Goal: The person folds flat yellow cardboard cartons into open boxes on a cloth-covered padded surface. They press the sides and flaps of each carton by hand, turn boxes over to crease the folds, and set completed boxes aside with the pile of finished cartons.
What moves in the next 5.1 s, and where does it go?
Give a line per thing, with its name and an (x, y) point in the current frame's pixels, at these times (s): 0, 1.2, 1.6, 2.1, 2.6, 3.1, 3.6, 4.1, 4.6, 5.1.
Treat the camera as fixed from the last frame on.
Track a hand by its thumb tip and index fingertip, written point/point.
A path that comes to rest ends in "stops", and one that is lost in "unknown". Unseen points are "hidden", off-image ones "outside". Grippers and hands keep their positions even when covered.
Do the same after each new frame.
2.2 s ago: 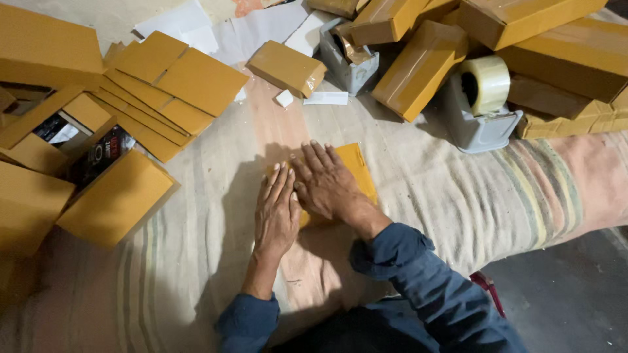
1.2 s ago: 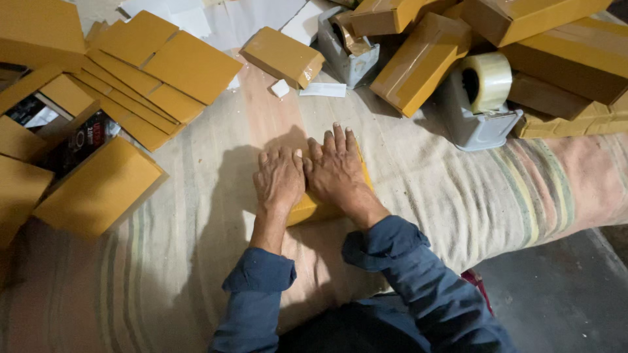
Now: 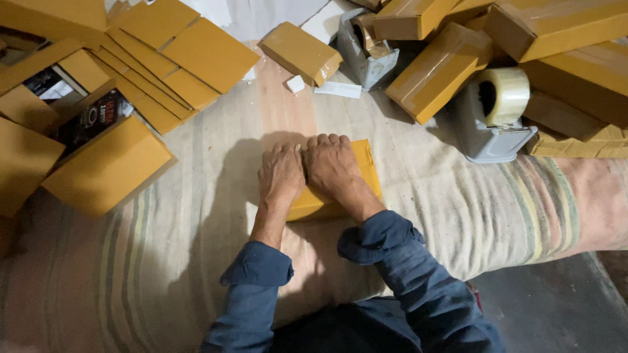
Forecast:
small yellow cardboard box: (324, 180) (329, 180) (330, 180) (330, 179) (330, 181) (332, 182) stops
left hand: (299, 147)/(293, 153) (312, 144)/(306, 142) (321, 147)/(311, 143) (340, 149)/(328, 145) (318, 154)/(305, 144) (310, 156)/(298, 137) (327, 160)/(314, 157) (322, 176)/(316, 148) (334, 183)/(318, 149) (322, 187)/(314, 159)
right hand: (304, 154)/(313, 150) (342, 149)/(351, 147) (345, 148)/(354, 145) (341, 152)/(351, 155) (346, 148)/(356, 148) (346, 157)/(356, 129) (342, 159)/(349, 134) (347, 166)/(360, 136) (339, 180)/(346, 147) (329, 204)/(336, 156)

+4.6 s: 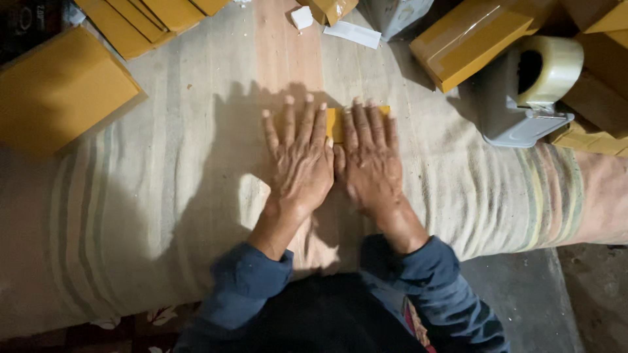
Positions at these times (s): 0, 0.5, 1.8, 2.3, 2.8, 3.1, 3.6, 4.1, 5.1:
left hand: (331, 147)/(318, 106) (318, 150)/(312, 116) (307, 176)/(302, 135) (322, 127)/(319, 105) (325, 116)/(295, 98) (311, 102)/(289, 100) (325, 107)/(310, 106) (327, 110)/(312, 103) (313, 108)/(300, 98)
right hand: (337, 144)/(350, 107) (324, 170)/(338, 117) (365, 167)/(367, 127) (334, 134)/(330, 105) (356, 104)/(370, 107) (316, 119)/(327, 93) (333, 107)/(348, 102) (335, 113)/(346, 95) (327, 108)/(337, 85)

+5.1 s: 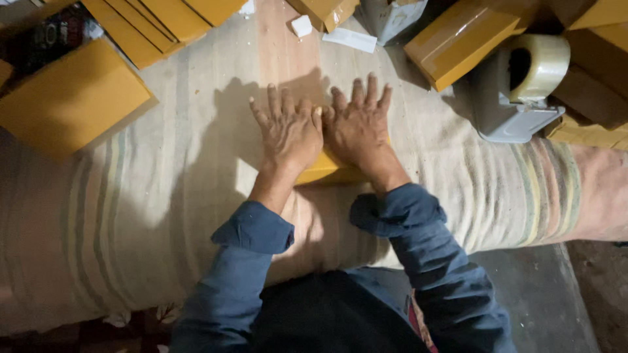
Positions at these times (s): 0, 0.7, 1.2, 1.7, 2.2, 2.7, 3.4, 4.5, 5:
left hand: (315, 112)/(302, 103) (287, 107)/(273, 97) (291, 111)/(278, 101) (306, 113)/(286, 100) (310, 113)/(288, 101) (307, 116)/(292, 97) (330, 189)/(323, 114) (285, 124)/(263, 107) (288, 137)/(286, 126)
right hand: (328, 112)/(338, 89) (367, 102)/(378, 84) (360, 104)/(373, 87) (353, 111)/(365, 91) (347, 120)/(360, 93) (344, 117)/(363, 93) (315, 168)/(334, 113) (372, 125)/(378, 103) (351, 128)/(372, 112)

